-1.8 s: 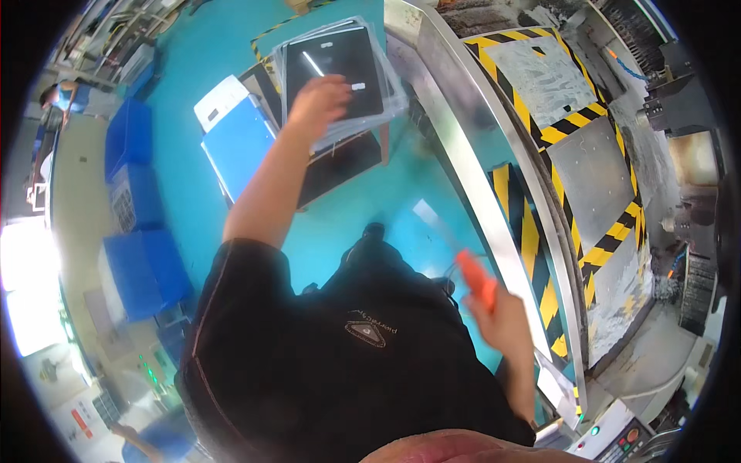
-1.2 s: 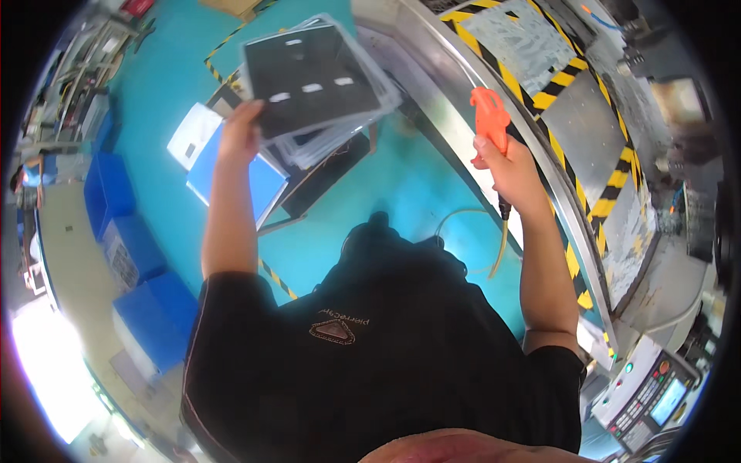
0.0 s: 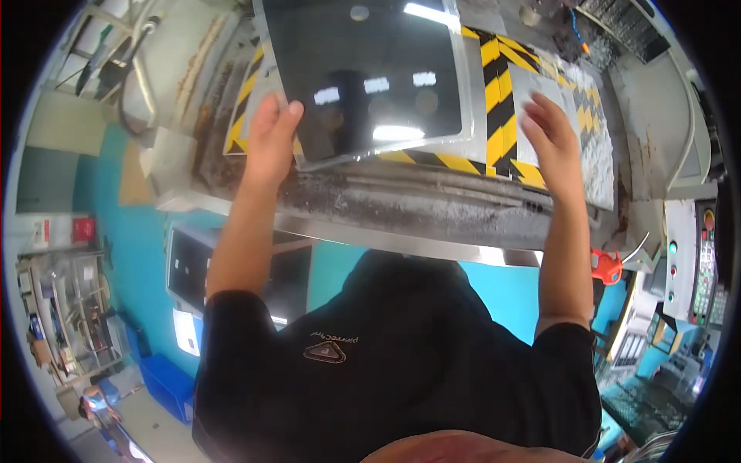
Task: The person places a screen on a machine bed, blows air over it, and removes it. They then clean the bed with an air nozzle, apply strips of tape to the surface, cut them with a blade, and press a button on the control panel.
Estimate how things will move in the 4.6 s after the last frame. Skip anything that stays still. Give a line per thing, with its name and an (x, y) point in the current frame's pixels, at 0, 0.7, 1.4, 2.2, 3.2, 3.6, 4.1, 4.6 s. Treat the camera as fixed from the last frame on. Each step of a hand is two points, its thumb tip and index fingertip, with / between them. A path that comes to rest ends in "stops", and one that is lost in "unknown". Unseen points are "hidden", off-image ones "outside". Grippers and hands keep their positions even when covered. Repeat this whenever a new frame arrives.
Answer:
black screen panel with clear border: (366, 64) (417, 98) (405, 111) (407, 114) (408, 102) (415, 111) (414, 110) (408, 101)
left hand: (296, 107)/(299, 89) (364, 104)/(367, 101) (349, 136)/(360, 108) (352, 137)/(364, 106) (355, 150)/(367, 110) unknown
right hand: (524, 119)/(533, 95) (477, 123)/(479, 117) (455, 134)/(459, 133) stops

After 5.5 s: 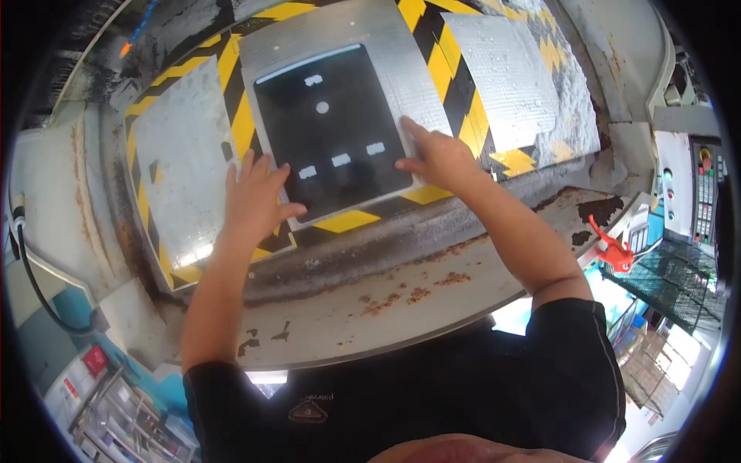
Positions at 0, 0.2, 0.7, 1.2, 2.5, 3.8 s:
left hand: (298, 214)/(286, 167) (294, 197)/(279, 167) (301, 265)/(297, 253) (331, 279)/(323, 267) (339, 281)/(332, 269) (339, 263)/(330, 249)
right hand: (401, 165)/(408, 120) (419, 137)/(431, 94) (548, 120)/(554, 114) (488, 166)/(481, 134) (459, 218)/(442, 177) (459, 216)/(442, 177)

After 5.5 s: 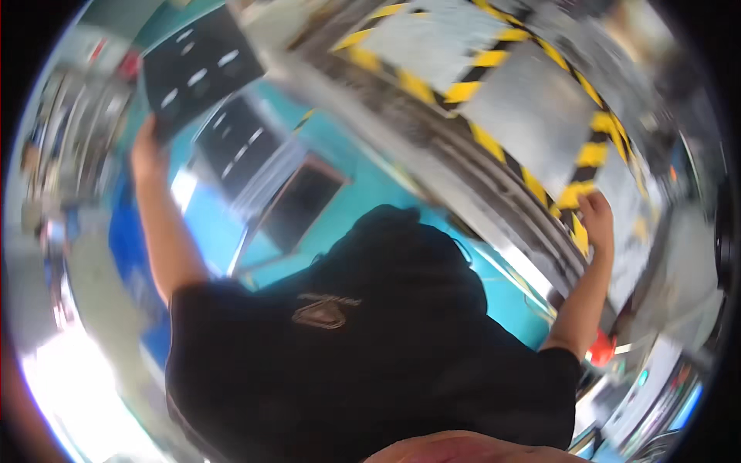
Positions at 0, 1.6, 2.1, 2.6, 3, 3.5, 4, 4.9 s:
black screen panel with clear border: (195, 64) (239, 141) stops
orange air blow gun: (600, 347) hidden hidden hidden (545, 160) (537, 75) (603, 157) (487, 193)

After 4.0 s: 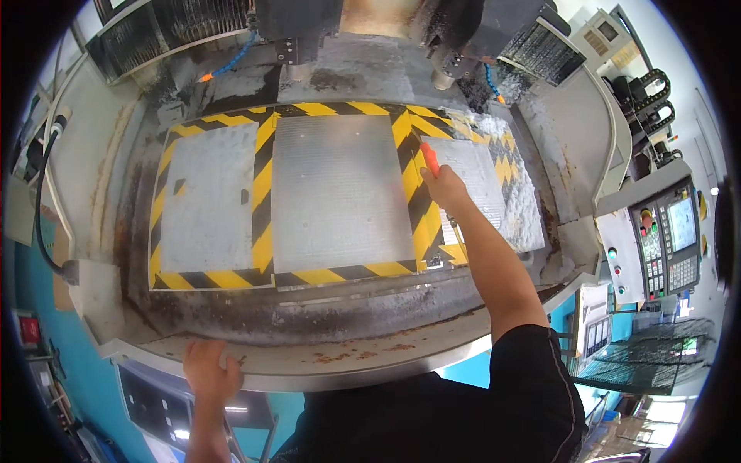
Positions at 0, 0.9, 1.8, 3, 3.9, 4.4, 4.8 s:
orange air blow gun: (431, 160) (357, 311) (359, 166) (451, 299) (447, 297) (496, 363) (512, 348)
left hand: (229, 359)/(223, 344) (223, 350)/(222, 339) (233, 346)/(225, 331) (222, 349)/(218, 336) (244, 378)/(241, 369) (366, 374)/(360, 371) (506, 357)/(515, 337)
right hand: (424, 169)/(439, 178) (374, 327)/(386, 313) (346, 179)/(351, 190) (457, 307)/(470, 300) (453, 321)/(447, 308) (506, 374)/(507, 361) (537, 344)/(521, 350)

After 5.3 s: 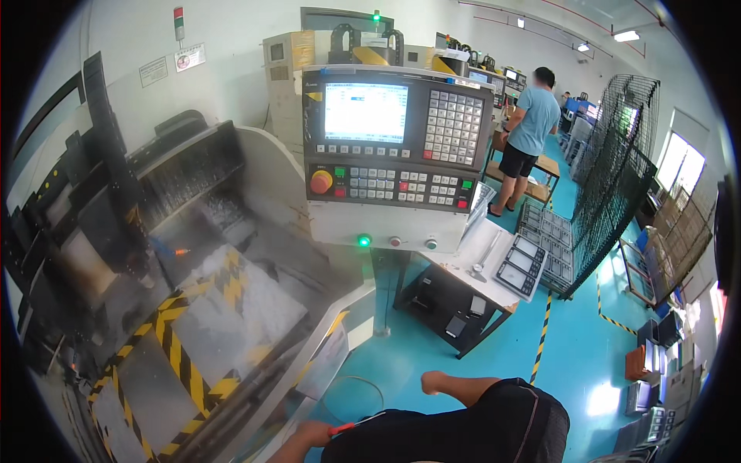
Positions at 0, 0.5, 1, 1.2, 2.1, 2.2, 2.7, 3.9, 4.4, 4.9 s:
orange air blow gun: (340, 429) (300, 414) (235, 415) (233, 420) (244, 419) (240, 424) (244, 419) outside outside outside
yellow and black tape roll: (448, 66) (448, 66) (448, 66) (448, 66) (448, 66) (448, 66) (437, 63) (362, 403) (370, 419) (385, 422)
small clear plastic item: hidden hidden (438, 53) (439, 45) (423, 16) (438, 29) (430, 43) hidden hidden hidden
left hand: (329, 438)/(329, 435) (311, 428)/(303, 406) (259, 414)/(245, 401) (258, 415)/(245, 406) (265, 417)/(248, 405) (262, 421)/(243, 408) (267, 420)/(247, 405) outside outside outside
right hand: (432, 390)/(431, 390) (392, 204)/(385, 198) (443, 54)/(448, 47) (438, 43)/(442, 38) (440, 8)/(440, 4) (449, 16)/(449, 12) (431, 37)/(441, 37) (358, 418)/(359, 410) (368, 406)/(365, 419) (374, 417)/(384, 419)

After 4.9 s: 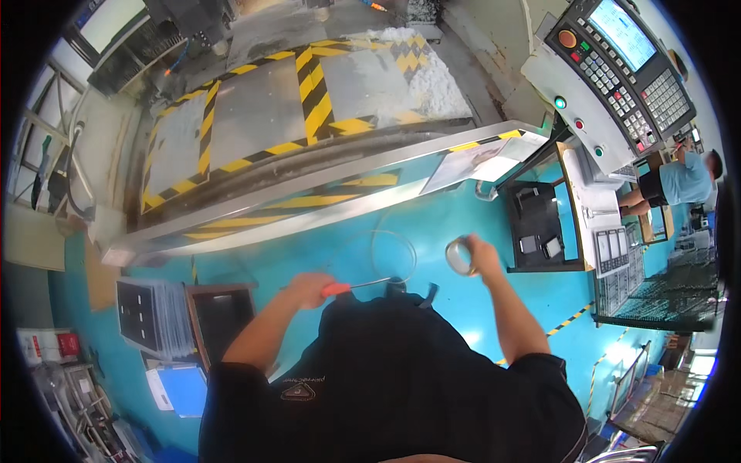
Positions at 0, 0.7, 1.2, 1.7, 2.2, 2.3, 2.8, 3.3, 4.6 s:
orange air blow gun: (333, 289) (424, 152) stops
yellow and black tape roll: (461, 256) (460, 214) (422, 221) (412, 267) (405, 301) (406, 306) (409, 307) (411, 309) (409, 315)
left hand: (325, 294)/(335, 287) (452, 237)/(452, 213) (438, 249)/(436, 220) (426, 244)/(435, 217) (434, 273)/(443, 248) (434, 278)/(443, 254) (436, 282)/(446, 259) (432, 284)/(444, 260) (431, 288)/(449, 258)
right hand: (463, 241)/(465, 251) (474, 245)/(476, 218) (453, 242)/(451, 213) (454, 254)/(447, 245) (447, 286)/(442, 282) (447, 290)/(442, 286) (445, 293)/(439, 287) (448, 297)/(450, 289) (450, 297)/(454, 293)

